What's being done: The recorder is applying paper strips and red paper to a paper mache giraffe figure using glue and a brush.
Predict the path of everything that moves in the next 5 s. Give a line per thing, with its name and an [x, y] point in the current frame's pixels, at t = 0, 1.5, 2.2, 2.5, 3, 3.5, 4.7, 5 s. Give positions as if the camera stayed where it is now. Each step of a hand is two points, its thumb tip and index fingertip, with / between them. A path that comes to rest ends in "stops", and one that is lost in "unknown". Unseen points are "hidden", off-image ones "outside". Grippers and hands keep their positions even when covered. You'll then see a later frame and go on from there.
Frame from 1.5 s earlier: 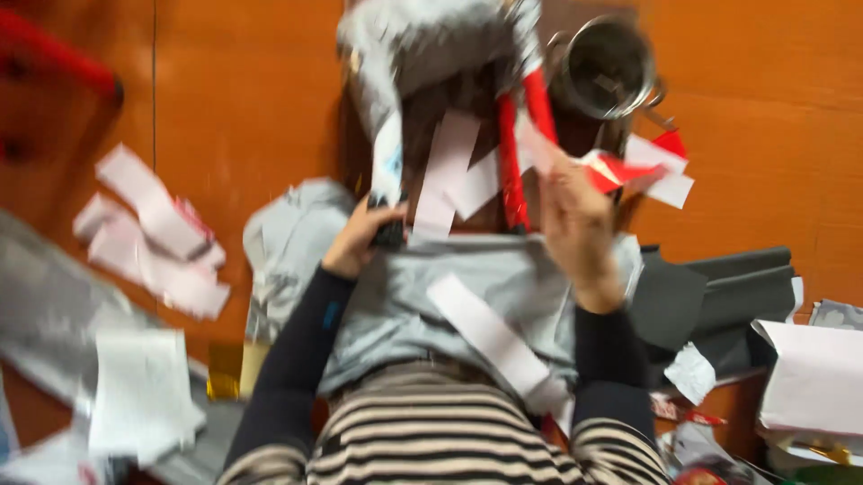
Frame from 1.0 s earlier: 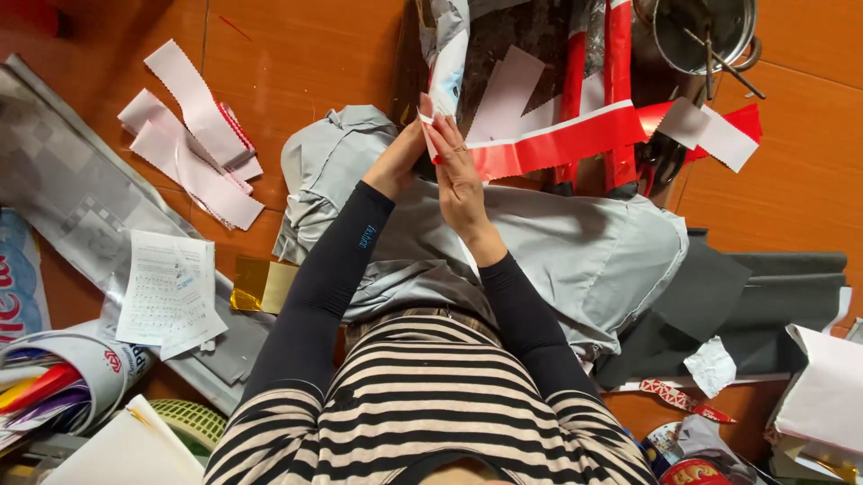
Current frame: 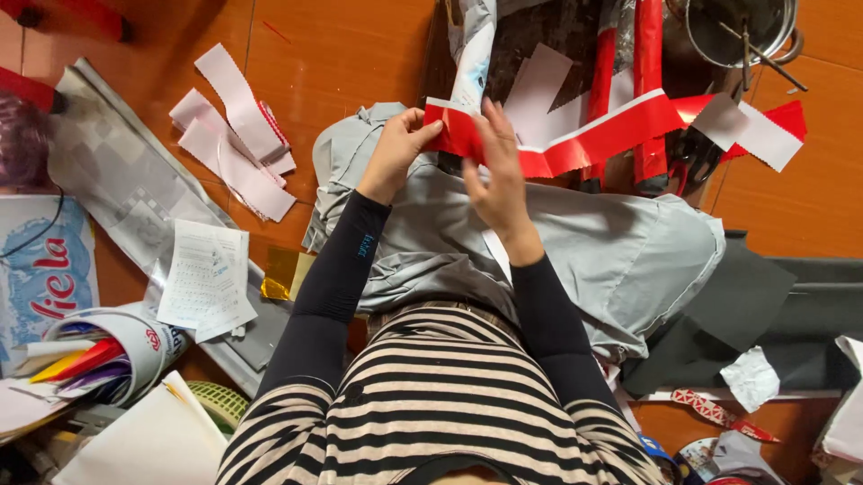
paper mache giraffe figure: [546, 20] [537, 27] [547, 9] [555, 22] outside outside outside outside
long red paper strip with white back: [573, 145] [563, 138] [570, 121] [595, 125] [576, 114] [387, 90] [502, 115] [476, 100]
left hand: [438, 122]/[441, 122] [471, 141]/[451, 110] [477, 153]/[463, 123] [462, 136]/[464, 121] [468, 139]/[466, 119] [376, 56]/[343, 15] [482, 125]/[457, 102] [488, 114]/[460, 95]
right hand: [472, 159]/[474, 124] [497, 142]/[493, 139] [478, 137]/[468, 132] [462, 116]/[454, 140] [467, 126]/[460, 134] [455, 129]/[459, 119] [504, 130]/[497, 141] [488, 86]/[475, 106]

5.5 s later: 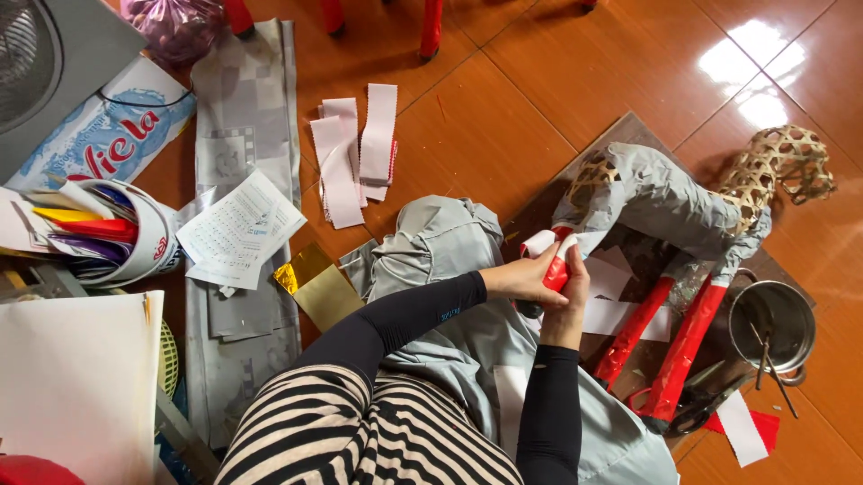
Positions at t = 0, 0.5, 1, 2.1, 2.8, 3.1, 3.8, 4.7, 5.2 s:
paper mache giraffe figure: [674, 209] [672, 213] [683, 244] [645, 276] [680, 263] [688, 256] [684, 238] [700, 226] [713, 231]
long red paper strip with white back: [550, 256] [538, 226] [547, 183] [610, 303] [561, 242] [633, 187] [590, 271] [635, 223] [627, 228]
glue brush stick: [763, 358] [763, 358] [763, 358] [763, 358] [763, 358] [763, 358] [763, 358] [763, 358] [819, 373]
left hand: [564, 303]/[559, 237] [525, 237]/[505, 208] [560, 198]/[553, 172] [567, 286]/[565, 266] [572, 266]/[570, 205] [632, 223]/[652, 188] [573, 277]/[571, 232] [628, 217]/[638, 167] [627, 230]/[628, 227]
right hand: [578, 244]/[557, 235] [578, 253]/[564, 243] [575, 271]/[566, 264] [579, 294]/[558, 294] [590, 258]/[570, 251] [562, 268]/[595, 262] [575, 286]/[562, 285] [607, 246]/[590, 235] [768, 375]/[783, 370]

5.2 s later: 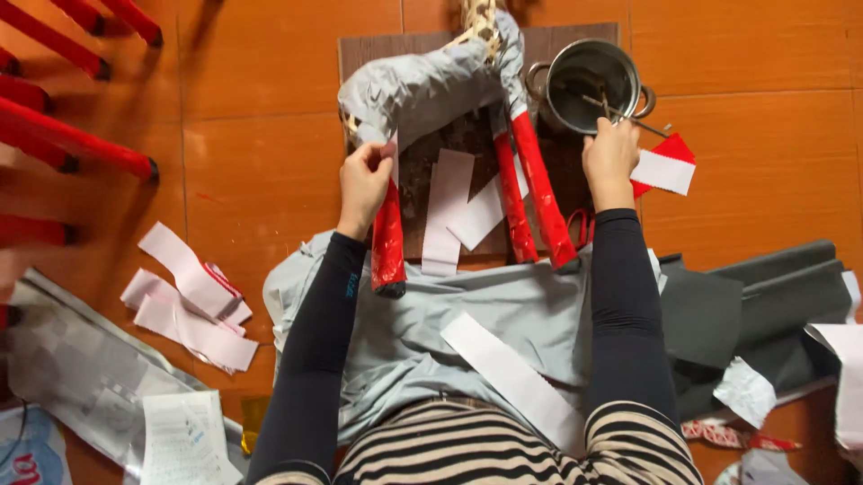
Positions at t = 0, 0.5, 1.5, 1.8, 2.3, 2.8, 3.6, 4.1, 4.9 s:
paper mache giraffe figure: [438, 92] [434, 93] [418, 96] [424, 95] [414, 96] [414, 97] [396, 78] [376, 85] [376, 83]
long red paper strip with white back: [388, 155] [373, 152] [367, 154] [368, 158] [366, 154] [387, 159] [382, 153] [390, 163] [369, 171]
glue brush stick: [605, 108] [556, 139] [393, 192] [426, 189] [605, 108] [561, 44] stops
left hand: [389, 158]/[388, 153] [370, 157]/[364, 153] [371, 176]/[365, 141] [371, 178]/[362, 137] [355, 149]/[361, 130] [339, 137]/[372, 135] [370, 182]/[385, 168] [371, 181]/[381, 176] [371, 178]/[384, 191]
right hand: [594, 135]/[598, 120] [556, 177]/[558, 161] [439, 219]/[430, 203] [448, 207]/[438, 192] [599, 139]/[584, 121] [386, 180]/[390, 174] [401, 149]/[403, 161] [414, 164]/[413, 165] [363, 143]/[375, 157]

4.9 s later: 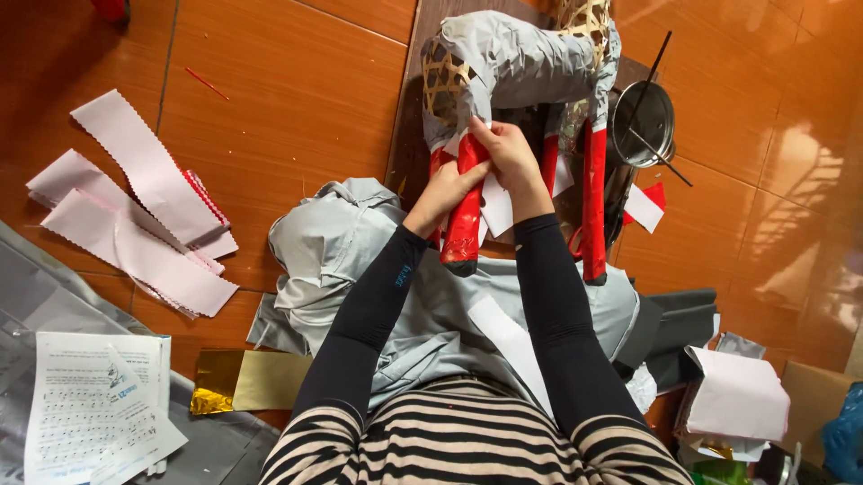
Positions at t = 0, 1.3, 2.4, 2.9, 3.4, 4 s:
paper mache giraffe figure: [523, 70] [524, 86] [523, 77] [555, 72] outside outside
long red paper strip with white back: [472, 151] [469, 166] [481, 154] [527, 143] [630, 157] [478, 153]
left hand: [486, 162]/[483, 176] [452, 153]/[459, 138] [457, 134]/[460, 134] [453, 132]/[445, 116] [432, 226]/[412, 153] [357, 226]/[328, 167]
right hand: [473, 119]/[472, 135] [488, 137]/[466, 144] [466, 171]/[480, 143] [490, 179]/[495, 150] [575, 223]/[545, 169] [442, 231]/[447, 163]

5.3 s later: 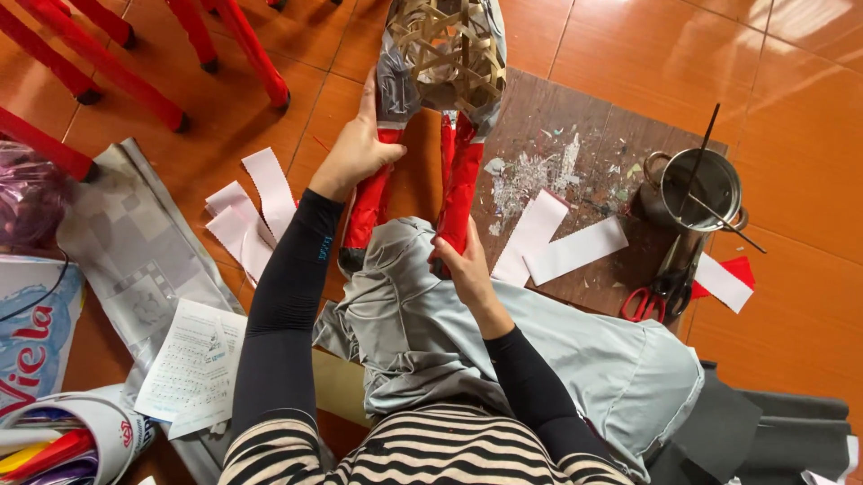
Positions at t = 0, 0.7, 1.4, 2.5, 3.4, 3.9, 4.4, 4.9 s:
paper mache giraffe figure: [438, 74] [426, 89] [435, 59] stops
long red paper strip with white back: [465, 168] [473, 166] [496, 175] stops
white-backed red paper strip: [515, 353] [515, 353] [515, 353] [499, 349] [512, 347] [537, 357] [583, 407] [510, 354]
left hand: [399, 147]/[364, 61] [387, 246]/[359, 177] [440, 325]/[456, 314] [460, 253]/[458, 247] [543, 388]/[567, 371] [562, 378]/[560, 372] [521, 346]/[520, 343] [528, 320]/[523, 331]
right hand: [438, 241]/[447, 211] [446, 257]/[464, 212] [447, 375]/[442, 358] [576, 411]/[569, 382] [557, 389]/[555, 384] [566, 371]/[558, 381] [592, 344]/[589, 349] [403, 438]/[407, 425]

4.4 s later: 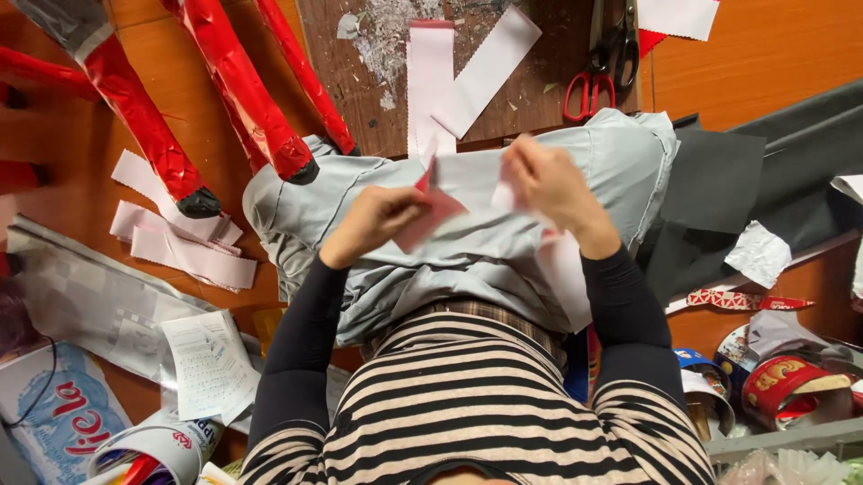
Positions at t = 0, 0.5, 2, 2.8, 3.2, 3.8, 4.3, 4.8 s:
white-backed red paper strip: [533, 229] [447, 215] [410, 53] [412, 43] [415, 34] [409, 36] [403, 38] [409, 50]
glue brush stick: hidden hidden outside outside outside [394, 1] outside [377, 85]
left hand: [426, 210]/[427, 207] [443, 172]/[448, 185] [415, 105]/[412, 108] [417, 108]/[409, 103] [412, 114]/[407, 103] [415, 108]/[413, 107] [410, 119]/[410, 119] [405, 109]/[410, 101]
right hand: [498, 165]/[501, 171] [354, 350]/[357, 336] outside outside outside [470, 54]/[459, 30] [435, 60]/[420, 28] [464, 154]/[446, 132]

